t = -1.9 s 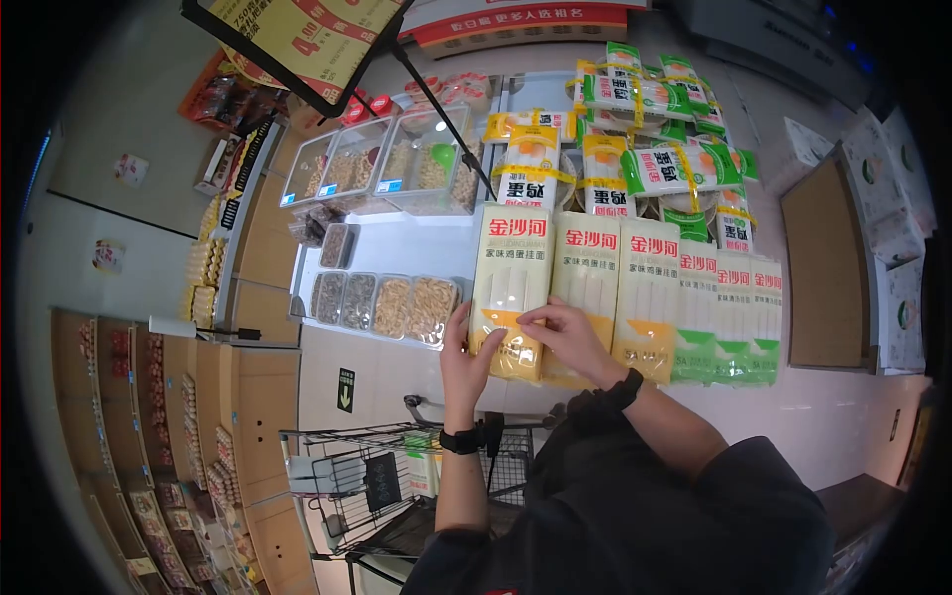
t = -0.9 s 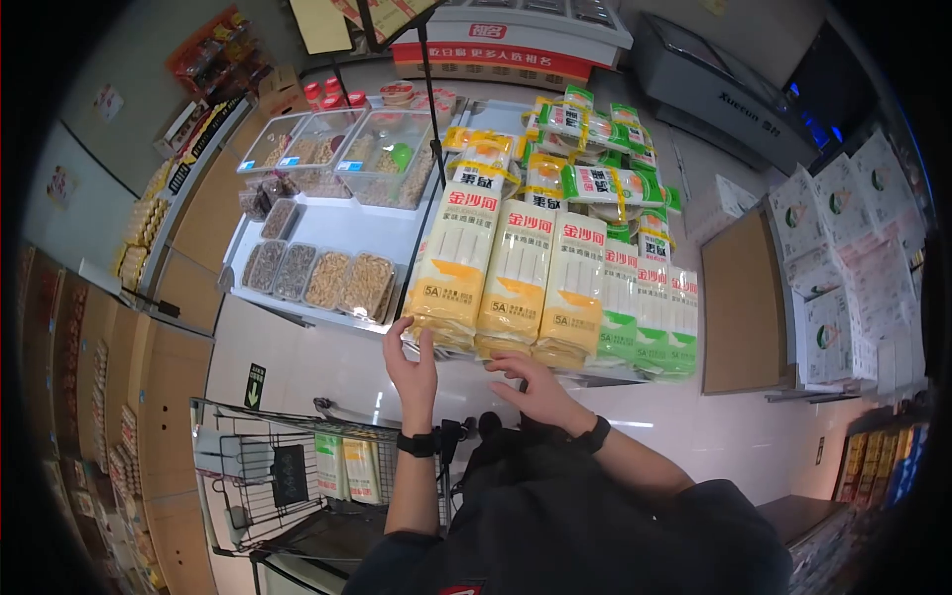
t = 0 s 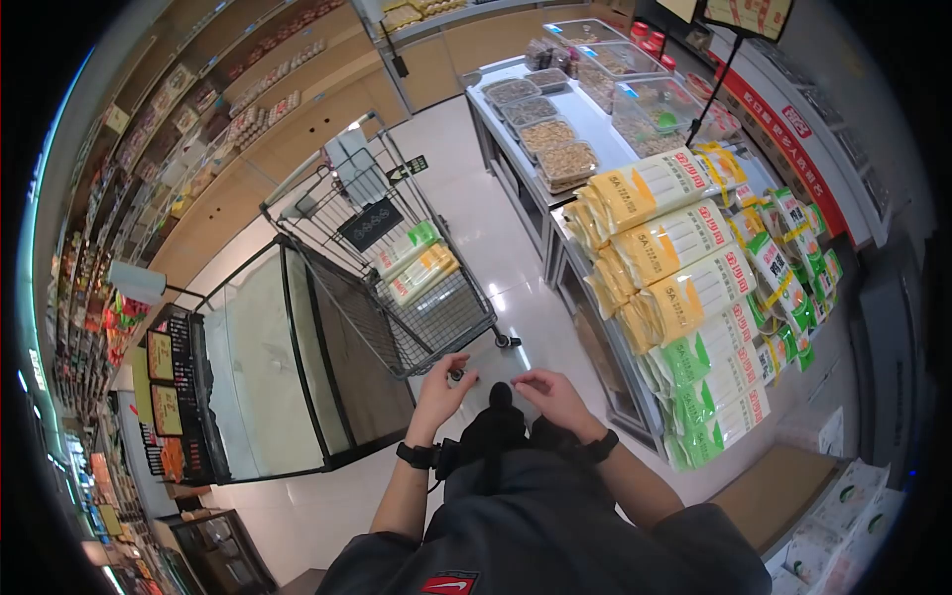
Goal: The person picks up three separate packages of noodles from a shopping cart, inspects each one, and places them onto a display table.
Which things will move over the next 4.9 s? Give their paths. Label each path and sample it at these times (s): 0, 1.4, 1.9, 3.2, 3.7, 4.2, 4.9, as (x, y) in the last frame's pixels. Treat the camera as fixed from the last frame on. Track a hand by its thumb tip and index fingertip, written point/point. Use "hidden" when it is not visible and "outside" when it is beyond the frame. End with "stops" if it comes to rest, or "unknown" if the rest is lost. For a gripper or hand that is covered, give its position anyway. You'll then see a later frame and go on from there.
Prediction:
yellow and cream noodle package: (422, 274) (422, 274) (420, 273) (407, 338) (455, 384) (581, 386) (651, 346)
left hand: (476, 374)/(466, 357) (357, 286)/(360, 289) (393, 290)/(392, 297) (352, 339)/(357, 337) (400, 359)/(414, 359) (548, 345)/(555, 344) (647, 280)/(650, 285)
right hand: (520, 387)/(515, 382) (403, 283)/(407, 282) (427, 261)/(438, 254) (429, 316)/(427, 317) (485, 379)/(483, 375) (639, 413)/(631, 402) (706, 383)/(699, 372)

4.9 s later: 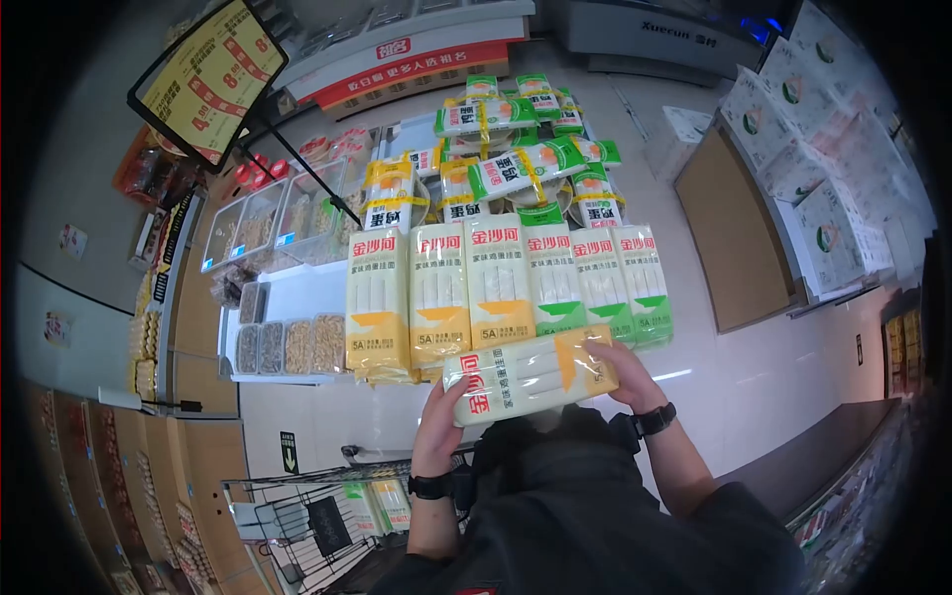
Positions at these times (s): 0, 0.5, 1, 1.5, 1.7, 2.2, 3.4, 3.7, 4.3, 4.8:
yellow and cream noodle package: (530, 375) (448, 342) (433, 364) (437, 353) (417, 366) (418, 354) (415, 330) (401, 354) (418, 366) (416, 352)
left hand: (461, 378)/(467, 366) (430, 358)/(434, 329) (427, 364)/(427, 338) (452, 379)/(426, 332) (435, 369)/(427, 341) (423, 375)/(417, 341) (420, 368)/(383, 328) (425, 373)/(393, 331) (431, 399)/(424, 352) (433, 374)/(416, 340)
right hand: (590, 344)/(576, 340) (521, 366)/(516, 342) (495, 388)/(439, 404) (450, 427)/(456, 366) (459, 413)/(467, 358) (458, 409)/(449, 388) (463, 415)/(452, 365) (447, 416)/(427, 377) (460, 393)/(444, 381) (454, 397)/(451, 367)

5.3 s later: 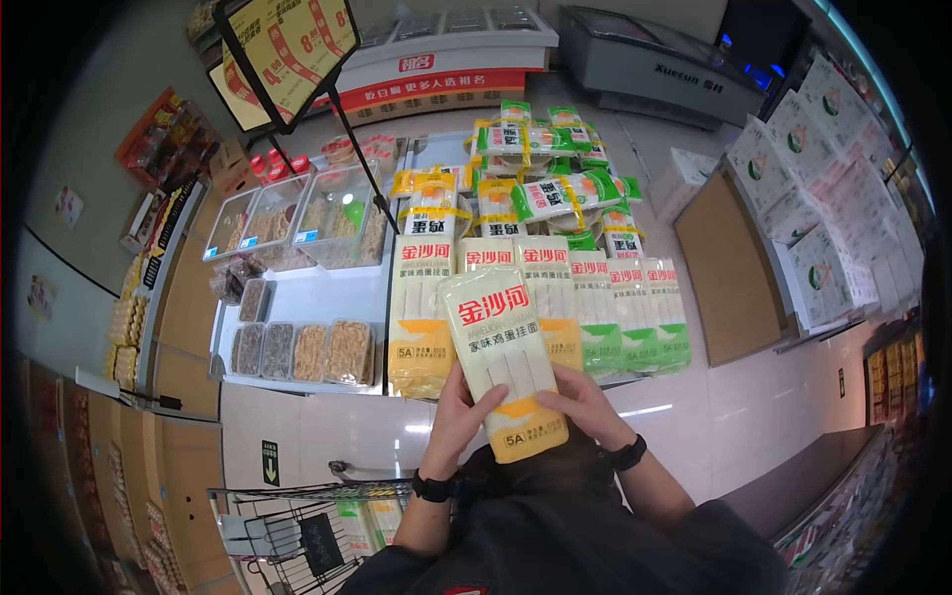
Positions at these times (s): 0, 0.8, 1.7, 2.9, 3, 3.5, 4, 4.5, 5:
yellow and cream noodle package: (503, 364) (537, 379) (526, 375) (498, 315) (493, 312) (487, 305) (472, 302) stops
left hand: (506, 388)/(488, 352) (517, 417)/(508, 388) (465, 376)/(509, 385) (496, 344)/(471, 309) (500, 342)/(472, 299) (525, 371)/(496, 323) (561, 370)/(511, 326) (617, 431)/(568, 415) (556, 580)/(499, 594)
right hand: (541, 395)/(525, 372) (556, 406)/(547, 381) (584, 374)/(549, 379) (513, 353)/(534, 302) (508, 337)/(522, 293) (498, 339)/(514, 293) (557, 364)/(547, 339) (611, 423)/(596, 421) (554, 559)/(540, 554)

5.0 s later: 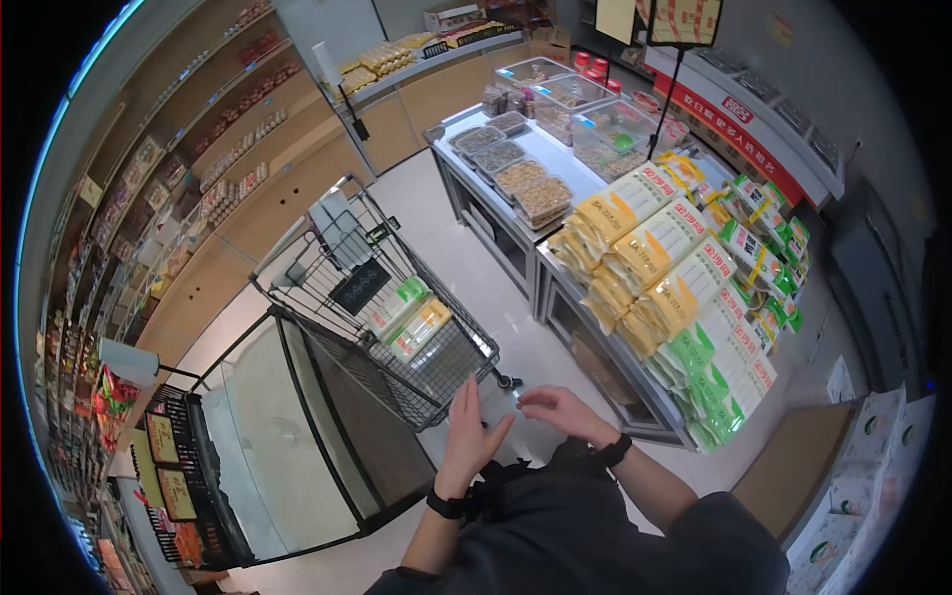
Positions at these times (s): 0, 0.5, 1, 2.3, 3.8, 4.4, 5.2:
yellow and cream noodle package: (419, 329) (419, 329) (419, 329) (421, 325) (482, 404) (671, 387) (710, 309)
left hand: (511, 419)/(471, 376) (383, 459)/(348, 430) (342, 408)/(318, 398) (404, 339)/(405, 351) (411, 408)/(424, 396) (624, 340)/(634, 344) (699, 266)/(705, 268)
right hand: (527, 409)/(520, 399) (389, 440)/(388, 433) (356, 379)/(358, 379) (434, 307)/(437, 314) (555, 373)/(527, 375) (720, 409)/(708, 396) (778, 388)/(740, 334)

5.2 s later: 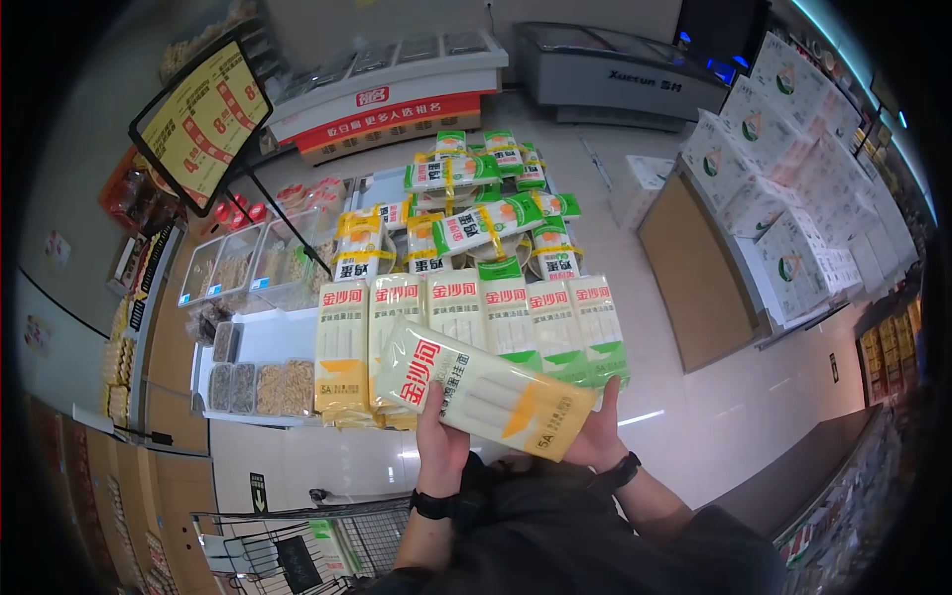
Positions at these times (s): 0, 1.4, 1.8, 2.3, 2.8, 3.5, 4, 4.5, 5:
yellow and cream noodle package: (485, 394) (469, 402) (500, 409) (499, 390) (488, 377) (468, 404) (491, 387) stops
left hand: (434, 383)/(442, 364) (471, 401)/(460, 368) (504, 417)/(488, 373) (502, 417)/(492, 390) (482, 425)/(427, 386) (495, 414)/(477, 384) (475, 404)/(468, 381) (478, 414)/(467, 384) (489, 422)/(477, 392)
right hand: (618, 374)/(533, 379) (536, 422)/(503, 422) (550, 467)/(507, 446) (537, 457)/(522, 413) (529, 452)/(513, 402) (529, 431)/(515, 388) (536, 447)/(516, 433) (525, 420)/(509, 393) (523, 410)/(509, 390)

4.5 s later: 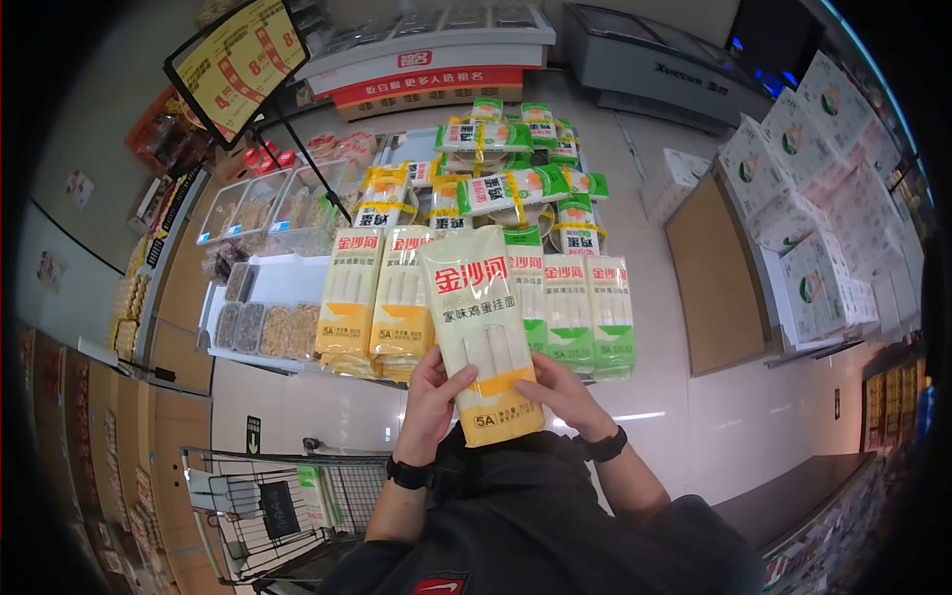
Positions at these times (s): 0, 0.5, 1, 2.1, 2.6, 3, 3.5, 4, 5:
yellow and cream noodle package: (483, 336) (489, 340) (499, 392) (505, 363) (520, 335) (484, 341) (454, 283) (453, 282) (462, 299)
left hand: (472, 368)/(465, 337) (481, 378)/(474, 347) (485, 394)/(476, 361) (456, 357)/(475, 344) (440, 344)/(478, 338) (444, 339)/(459, 327) (440, 316)/(446, 296) (467, 319)/(466, 287) (452, 485)/(423, 470)
right hand: (519, 382)/(507, 352) (518, 371)/(508, 350) (526, 378)/(519, 342) (542, 351)/(534, 319) (554, 340)/(530, 324) (520, 337)/(508, 322) (474, 322)/(459, 293) (471, 312)/(486, 269) (501, 452)/(509, 442)

